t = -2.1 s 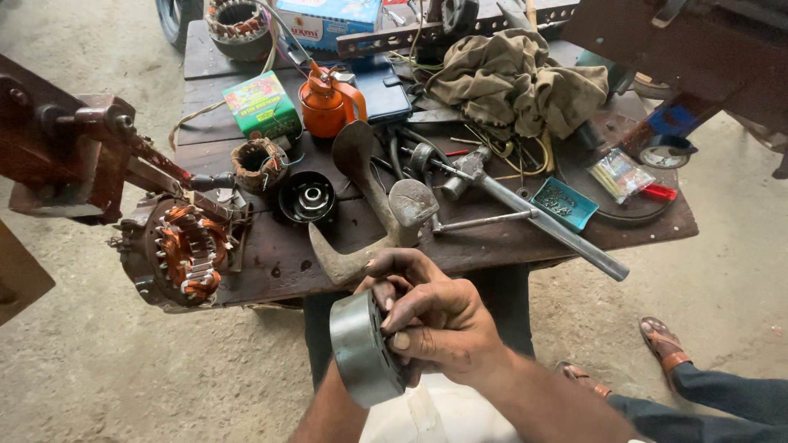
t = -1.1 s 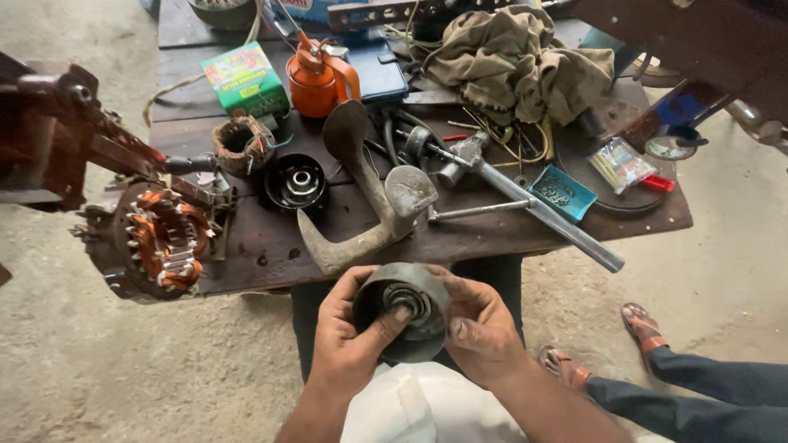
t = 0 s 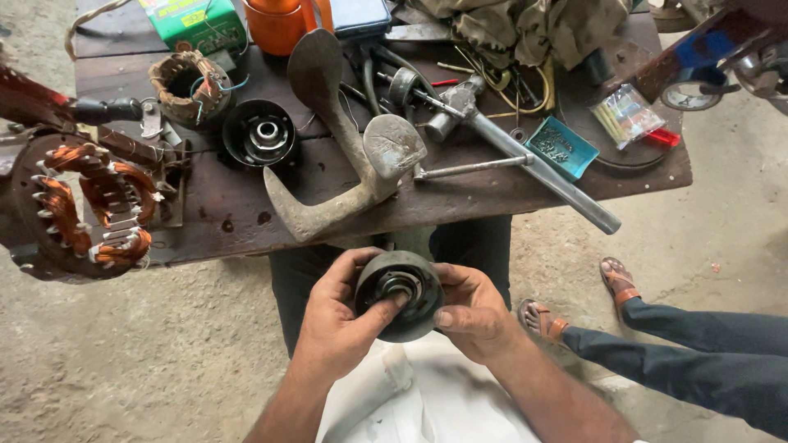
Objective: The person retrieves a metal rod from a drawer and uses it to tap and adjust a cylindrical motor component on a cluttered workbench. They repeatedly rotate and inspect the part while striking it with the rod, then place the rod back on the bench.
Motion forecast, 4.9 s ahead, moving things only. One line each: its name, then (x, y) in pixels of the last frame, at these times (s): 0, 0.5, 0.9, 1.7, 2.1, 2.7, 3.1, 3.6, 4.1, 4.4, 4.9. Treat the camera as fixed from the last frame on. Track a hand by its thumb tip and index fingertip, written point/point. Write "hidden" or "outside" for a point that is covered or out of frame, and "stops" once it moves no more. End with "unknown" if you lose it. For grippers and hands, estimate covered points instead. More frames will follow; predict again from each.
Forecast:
grey cylindrical motor housing: (398, 295) (394, 295) (393, 294) (394, 294) (358, 234) (353, 185) (353, 179) (358, 167) (357, 164) stops
L-shaped metal rod: (465, 169) (465, 169) (465, 169) (465, 169) (465, 169) (465, 169) (465, 169) (443, 182) (507, 121) (492, 129) (525, 104)
left hand: (402, 301)/(391, 258) (395, 300)/(386, 264) (398, 300)/(388, 265) (397, 296)/(386, 262) (363, 237)/(353, 205) (353, 183)/(349, 157) (358, 178)/(345, 148) (359, 174)/(351, 129) (354, 165)/(354, 142) stops
right hand: (441, 320)/(418, 274) (438, 317)/(419, 273) (439, 319)/(417, 271) (436, 314)/(418, 271) (400, 269)/(392, 225) (383, 213)/(386, 176) (408, 202)/(428, 178) (464, 195)/(458, 167) (556, 165)/(560, 141) (600, 195)/(596, 162) (604, 179)/(607, 165)

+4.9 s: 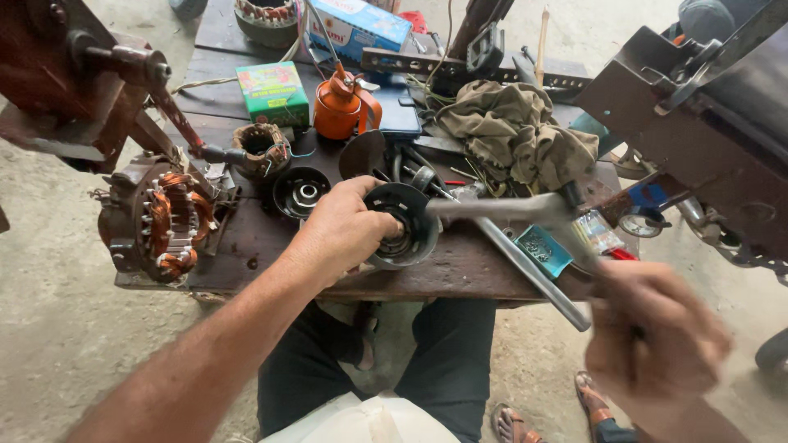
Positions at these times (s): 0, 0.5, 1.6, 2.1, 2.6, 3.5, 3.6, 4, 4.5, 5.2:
grey cylindrical motor housing: (399, 225) (403, 227) (402, 227) (398, 226) (404, 229) (399, 229) (399, 227) (397, 226) (378, 266) (388, 318)
L-shaped metal rod: (544, 210) (478, 212) (484, 198) (618, 135) (482, 205) (538, 169) (578, 152) (626, 180) (457, 279) (467, 268)
left hand: (397, 228)/(396, 208) (399, 231)/(401, 206) (400, 230)/(405, 204) (398, 228)/(403, 202) (400, 232)/(403, 205) (399, 232)/(402, 203) (398, 231)/(403, 204) (397, 231)/(400, 203) (357, 266)/(386, 212) (363, 310)/(380, 276)
right hand: (592, 270)/(594, 260) (574, 269)/(571, 251) (568, 259)/(549, 235) (634, 241)/(630, 216) (570, 256)/(563, 234) (577, 263)/(557, 239) (585, 260)/(567, 245) (635, 280)/(663, 260) (482, 289)/(479, 275) (452, 289)/(446, 259)

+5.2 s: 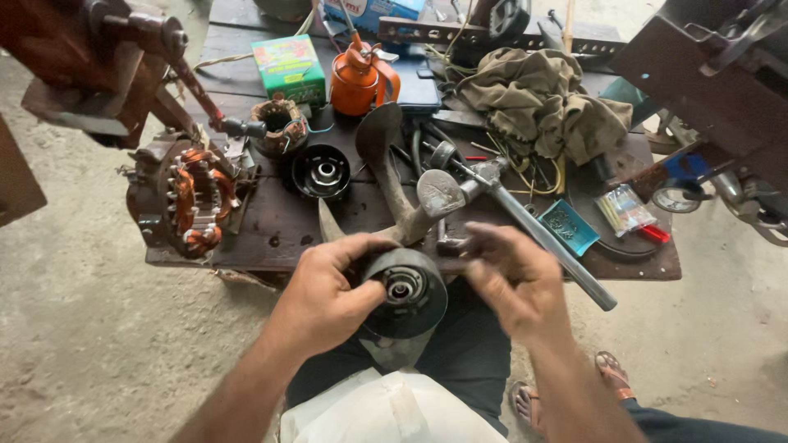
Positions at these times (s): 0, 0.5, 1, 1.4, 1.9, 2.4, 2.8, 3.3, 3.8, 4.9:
grey cylindrical motor housing: (403, 293) (406, 304) (384, 311) (300, 310) (298, 328) (335, 321) (330, 332) (344, 301) (366, 287) (394, 309)
left hand: (377, 285)/(394, 251) (382, 296)/(379, 220) (372, 320)/(357, 286) (299, 313)/(276, 277) (293, 324)/(284, 284) (304, 342)/(333, 282) (309, 323)/(321, 282) (298, 314)/(359, 266) (312, 284)/(377, 283) (397, 348)/(392, 290)
right hand: (469, 263)/(462, 233) (426, 293)/(418, 262) (404, 309)/(400, 288) (360, 258)/(355, 233) (504, 245)/(511, 239) (439, 259)/(443, 247) (419, 249)/(427, 238) (421, 256)/(432, 239) (400, 291)/(406, 279) (420, 304)/(416, 293)

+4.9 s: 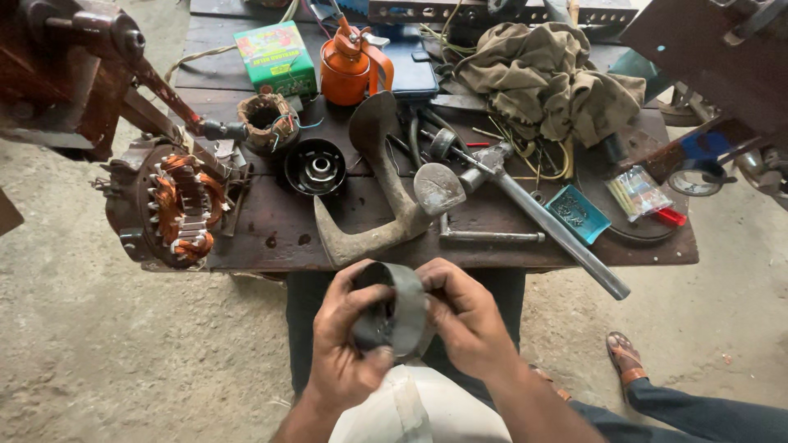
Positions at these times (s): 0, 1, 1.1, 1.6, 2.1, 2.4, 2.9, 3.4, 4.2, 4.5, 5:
grey cylindrical motor housing: (390, 310) (408, 315) (405, 313) (410, 292) (400, 216) (399, 212) (407, 205) (413, 202) (415, 205) stops
left hand: (395, 351)/(387, 290) (440, 358)/(408, 301) (436, 351)/(406, 298) (438, 332)/(405, 282) (426, 252)/(399, 199) (424, 249)/(401, 191) (434, 251)/(409, 191) (443, 250)/(414, 203) (448, 235)/(425, 206) (449, 243)/(426, 212) (441, 245)/(425, 210)
right hand: (417, 303)/(413, 292) (472, 290)/(435, 287) (482, 305)/(432, 290) (440, 299)/(426, 269) (430, 233)/(430, 197) (433, 237)/(442, 192) (458, 198)/(443, 175) (453, 198)/(449, 174) (460, 201)/(455, 189) (464, 202)/(461, 189) (480, 223)/(485, 195)

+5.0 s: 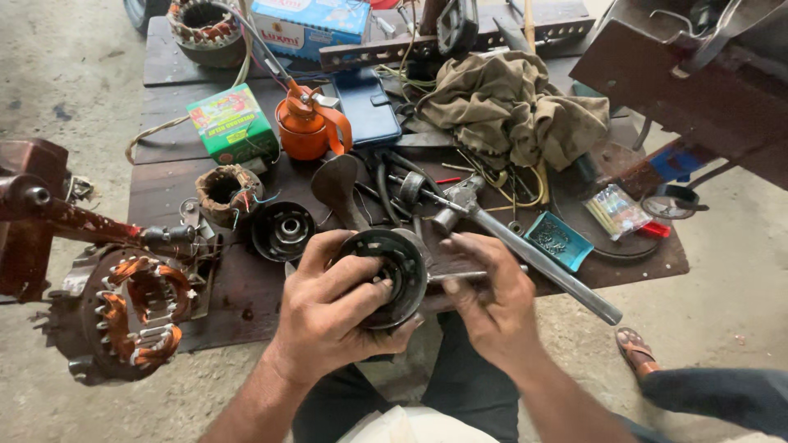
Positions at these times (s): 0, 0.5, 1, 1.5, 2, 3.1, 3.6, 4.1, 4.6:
L-shaped metal rod: (463, 277) (464, 280) (448, 270) (496, 262) (425, 251) (442, 238) (627, 150) (446, 233) (572, 170)
left hand: (410, 314)/(385, 286) (409, 312)/(382, 285) (402, 315)/(375, 289) (398, 316)/(376, 288) (396, 316)/(374, 287) (398, 314)/(377, 288) (397, 314)/(377, 285) (394, 316)/(376, 287) (394, 320)/(376, 290)
right hand: (449, 280)/(450, 251) (493, 283)/(494, 267) (583, 301)/(550, 260) (604, 294)/(579, 253) (554, 290)/(526, 247) (579, 277)/(547, 238) (620, 263)/(599, 225) (577, 280)/(548, 240) (606, 266)/(580, 220)

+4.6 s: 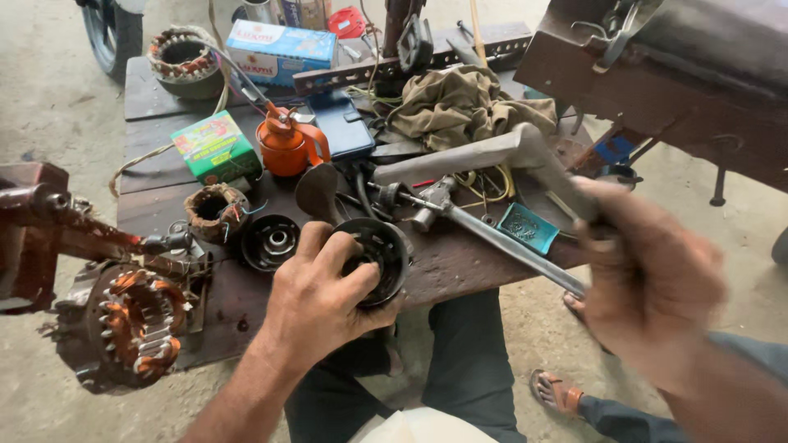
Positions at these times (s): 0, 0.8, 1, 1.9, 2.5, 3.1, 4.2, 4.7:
grey cylindrical motor housing: (368, 262) (365, 268) (366, 287) (381, 380) (403, 348) (396, 346) (396, 343) (409, 334)
L-shaped metal rod: (520, 146) (526, 195) (483, 248) (445, 264) stops
left hand: (387, 307)/(369, 278) (386, 304)/(375, 272) (395, 315)/(358, 259) (411, 416)/(313, 344) (412, 388)/(368, 318) (405, 390)/(368, 314) (400, 377)/(370, 304) (413, 370)/(380, 294)
right hand: (560, 227)/(532, 187) (581, 263)/(581, 237) (527, 284)/(527, 266) (428, 348)/(434, 300) (435, 386)/(439, 323) (519, 223)/(516, 208) (532, 212)/(536, 205) (546, 205)/(539, 196)

